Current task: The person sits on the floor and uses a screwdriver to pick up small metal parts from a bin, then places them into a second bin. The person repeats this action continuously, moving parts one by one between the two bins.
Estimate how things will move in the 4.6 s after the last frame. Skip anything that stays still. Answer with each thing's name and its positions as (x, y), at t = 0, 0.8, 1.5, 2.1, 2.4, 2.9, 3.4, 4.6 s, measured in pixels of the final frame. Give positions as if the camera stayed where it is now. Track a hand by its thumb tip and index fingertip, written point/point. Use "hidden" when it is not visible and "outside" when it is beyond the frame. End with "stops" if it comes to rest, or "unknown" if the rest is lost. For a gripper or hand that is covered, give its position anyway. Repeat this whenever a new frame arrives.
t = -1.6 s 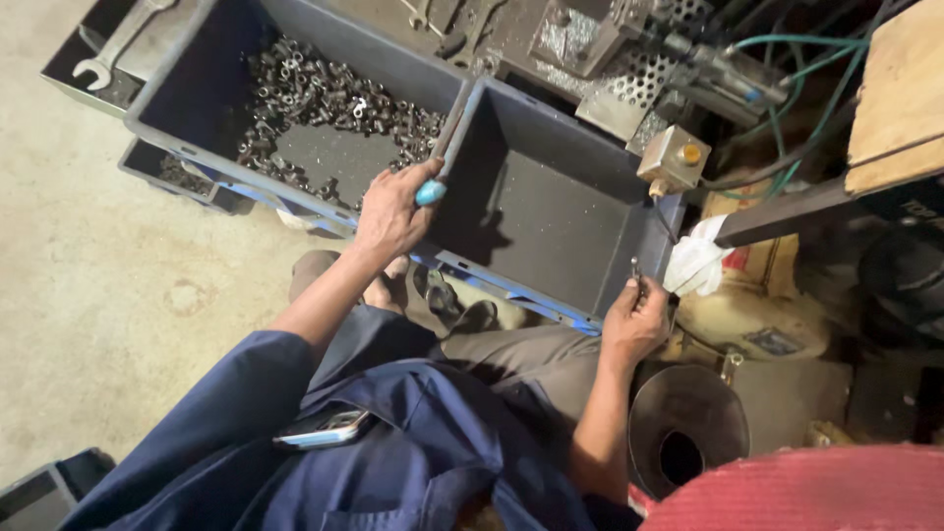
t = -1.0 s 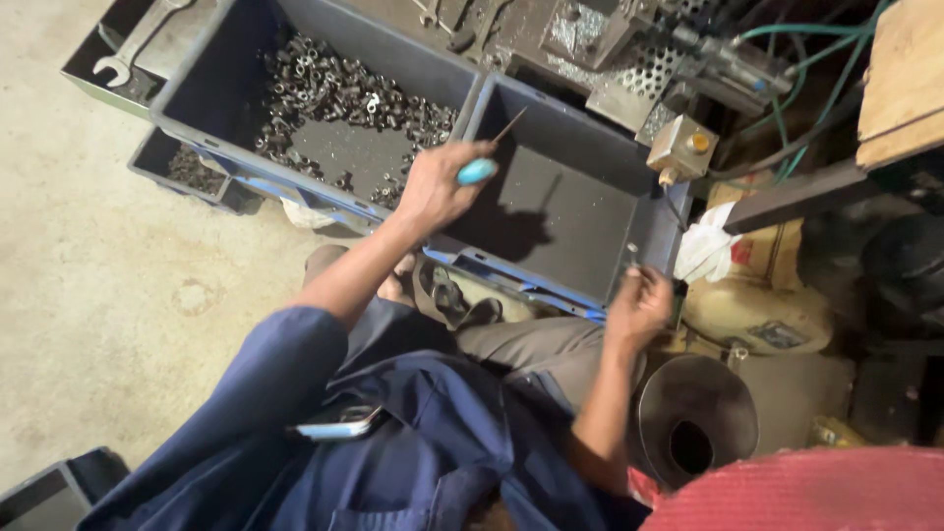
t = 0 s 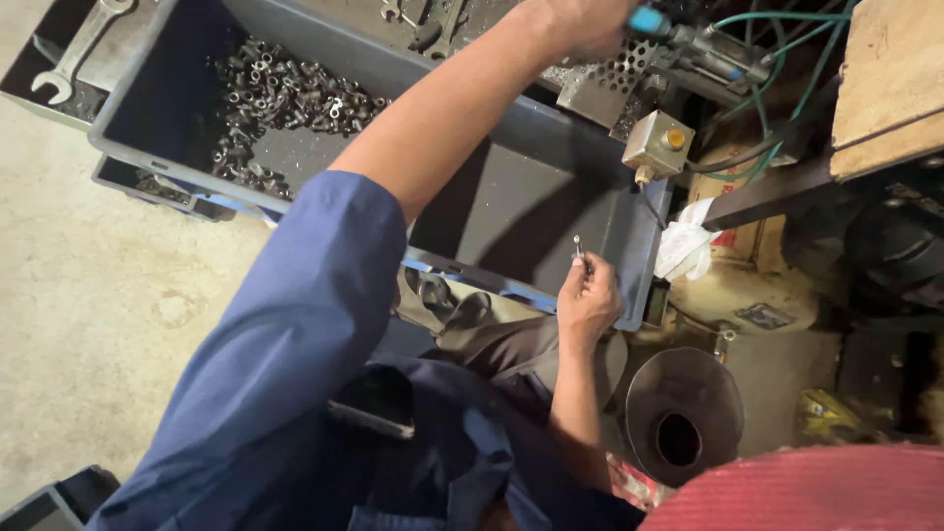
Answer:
screwdriver-like tool with teal handle: hidden (363, 199) (360, 198) (361, 198) (360, 198) (360, 196) (324, 97) (341, 109)
small dark metal part with eyelet: (578, 251) (615, 70) hidden hidden hidden hidden hidden hidden
right hand: (580, 260)/(587, 255) (628, 72)/(634, 67) (619, 44)/(633, 25) (612, 60)/(631, 29) (649, 143)/(679, 115) (595, 148)/(681, 101) (513, 253)/(527, 232) (520, 252)/(533, 234)

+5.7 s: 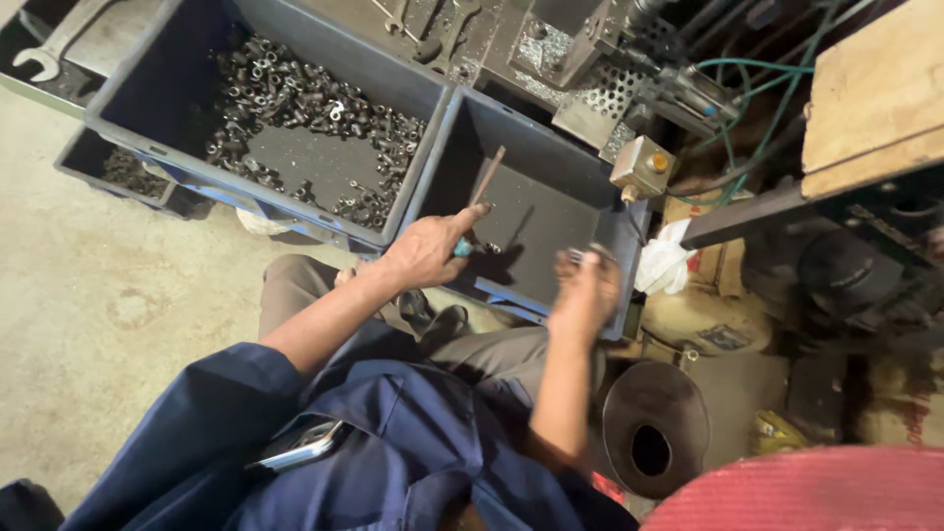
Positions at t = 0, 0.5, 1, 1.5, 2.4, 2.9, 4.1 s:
screwdriver-like tool with teal handle: (476, 204) (468, 233) (589, 60) (586, 45) (479, 231) (479, 230) (245, 62)
small dark metal part with eyelet: (581, 258) (637, 262) (643, 266) (640, 258) (623, 63) hidden hidden
left hand: (465, 259)/(483, 207) (460, 253)/(480, 207) (579, 73)/(591, 53) (585, 69)/(595, 55) (464, 261)/(480, 230) (462, 261)/(480, 232) (259, 90)/(251, 81)
right hand: (588, 258)/(594, 249) (637, 267)/(650, 261) (649, 275)/(655, 271) (640, 272)/(647, 265) (636, 52)/(636, 53) (629, 109)/(645, 94) (578, 262)/(600, 250)

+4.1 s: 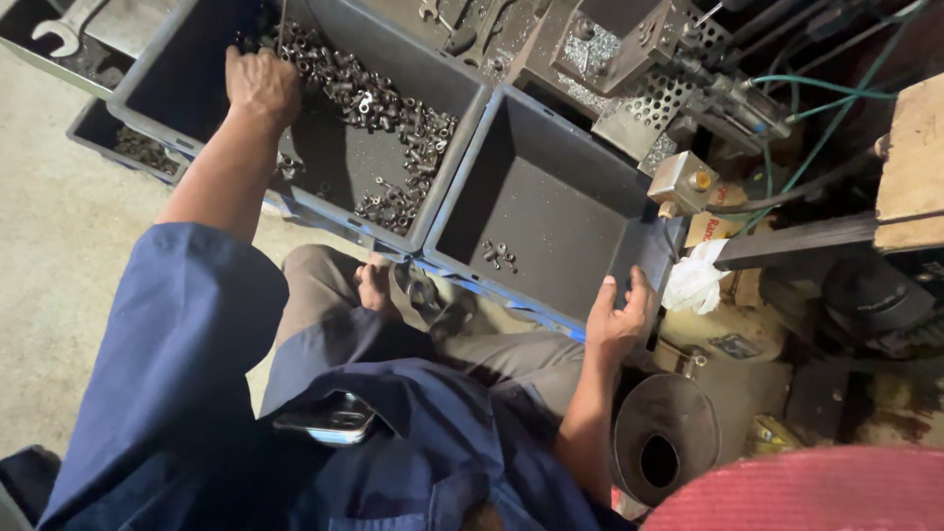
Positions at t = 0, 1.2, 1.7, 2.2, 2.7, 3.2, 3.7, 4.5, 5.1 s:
screwdriver-like tool with teal handle: (277, 50) (279, 43) (285, 49) (474, 210) (562, 223) (632, 109) (668, 65) (498, 236) (498, 232)
small dark metal part with eyelet: hidden hidden hidden (493, 214) (567, 268) (663, 310) (664, 291) (671, 84) hidden
left hand: (290, 81)/(282, 71) (289, 72)/(280, 67) (292, 83)/(287, 82) (476, 229)/(487, 183) (518, 283)/(567, 220) (626, 116)/(636, 98) (678, 83)/(673, 76) (476, 265)/(495, 234) (475, 259)/(497, 227)
right hand: (611, 279)/(635, 269) (609, 279)/(624, 268) (609, 279)/(623, 268) (560, 268)/(575, 241) (588, 269)/(586, 264) (687, 304)/(685, 307) (668, 303)/(671, 303) (692, 70)/(690, 75) (663, 116)/(681, 94)

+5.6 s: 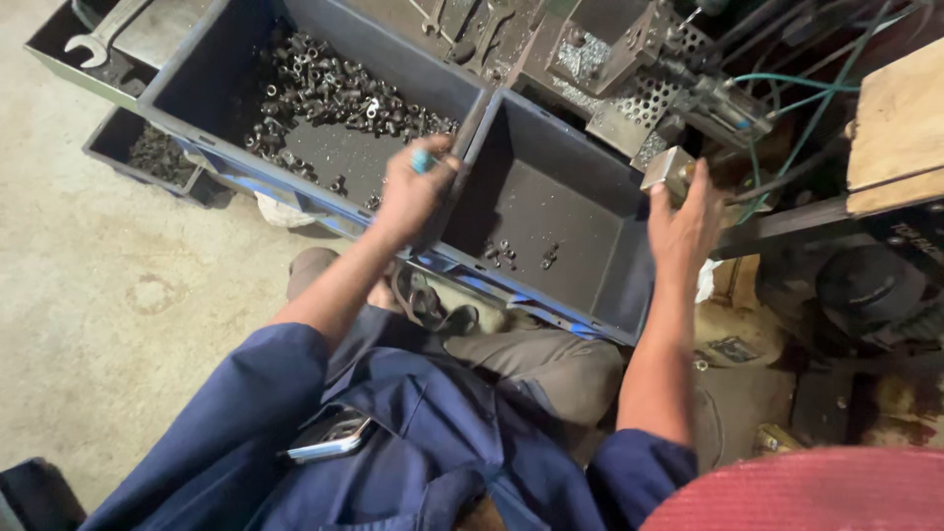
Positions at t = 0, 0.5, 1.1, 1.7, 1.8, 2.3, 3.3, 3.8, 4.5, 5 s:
screwdriver-like tool with teal handle: (426, 152) (315, 36) (277, 65) (277, 61) (279, 62) (280, 56) (544, 252) (641, 83) (566, 119) (510, 236)
small dark metal part with eyelet: hidden hidden hidden hidden hidden hidden (548, 273) (655, 276) (651, 271) (647, 103)
left hand: (454, 165)/(450, 146) (314, 82)/(315, 67) (291, 90)/(283, 89) (294, 85)/(287, 85) (292, 97)/(287, 95) (302, 89)/(293, 90) (542, 272)/(553, 240) (630, 95)/(640, 78) (580, 133)/(578, 123) (487, 263)/(509, 231)
right hand: (661, 188)/(705, 161) (604, 268)/(663, 259) (614, 271)/(679, 269) (608, 272)/(668, 264) (606, 273)/(662, 264) (610, 274)/(648, 261) (549, 281)/(554, 267) (654, 289)/(662, 284) (650, 282)/(657, 276) (661, 101)/(666, 99)

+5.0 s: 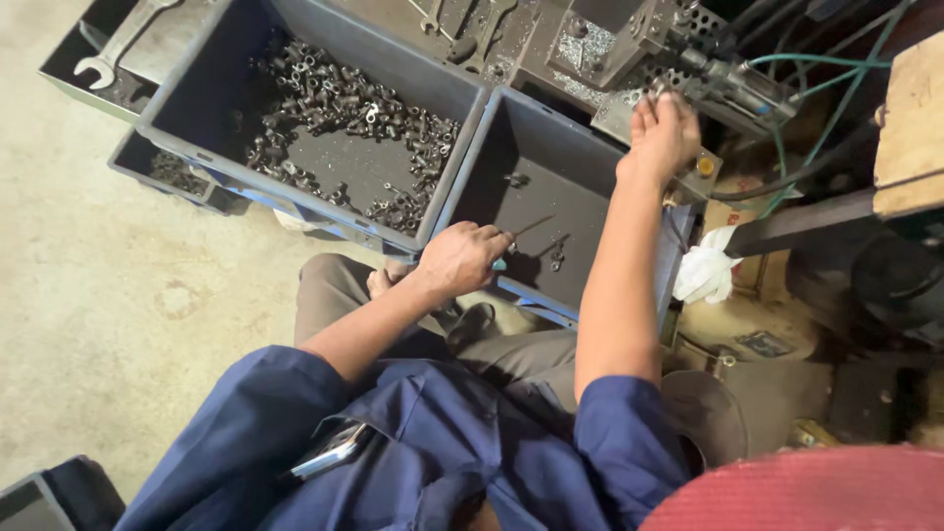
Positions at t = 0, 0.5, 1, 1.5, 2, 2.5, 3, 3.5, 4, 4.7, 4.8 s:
screwdriver-like tool with teal handle: (510, 240) (510, 235) (508, 237) (384, 150) (256, 78) (263, 89) (309, 109) (519, 219) (508, 208) (517, 208) (514, 213)
small dark metal part with eyelet: (653, 94) (665, 63) hidden hidden hidden hidden hidden hidden hidden hidden hidden
small dark metal part with eyelet: hidden hidden hidden hidden hidden hidden hidden (547, 245) (687, 274) (678, 266) (677, 264)
left hand: (487, 270)/(509, 236) (488, 267)/(508, 231) (490, 267)/(506, 234) (427, 155)/(424, 136) (272, 108)/(270, 111) (273, 126)/(271, 123) (348, 122)/(335, 118) (520, 265)/(526, 244) (495, 254)/(512, 233) (491, 254)/(514, 202) (493, 249)/(514, 208)
right hand: (668, 92)/(674, 89) (679, 41)/(685, 35) (687, 158)/(706, 139) (651, 236)/(682, 214) (613, 276)/(635, 262) (612, 276)/(632, 262) (597, 270)/(611, 254) (552, 247)/(548, 232) (667, 274)/(688, 264) (673, 277)/(683, 275) (674, 278)/(682, 276)

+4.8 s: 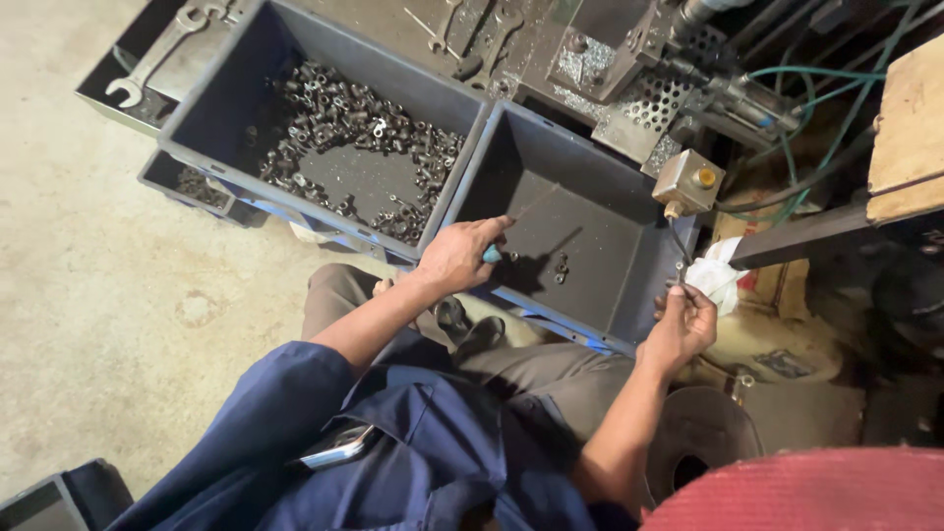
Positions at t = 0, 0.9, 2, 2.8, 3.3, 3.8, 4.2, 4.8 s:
screwdriver-like tool with teal handle: (510, 223) (681, 64) (505, 240) (475, 227) (430, 99) (434, 116) (430, 113) (399, 96)
small dark metal part with eyelet: (679, 276) (666, 278) (665, 78) hidden hidden hidden hidden hidden
left hand: (490, 258)/(510, 217) (652, 72)/(659, 60) (482, 275)/(503, 237) (487, 230)/(494, 209) (426, 126)/(434, 105) (434, 157)/(439, 147) (444, 157)/(446, 137) (428, 129)/(424, 118)
right hand: (676, 290)/(683, 288) (667, 292)/(675, 289) (680, 64)/(682, 66) (677, 184)/(703, 166) (622, 298)/(652, 285) (619, 294)/(638, 284) stops

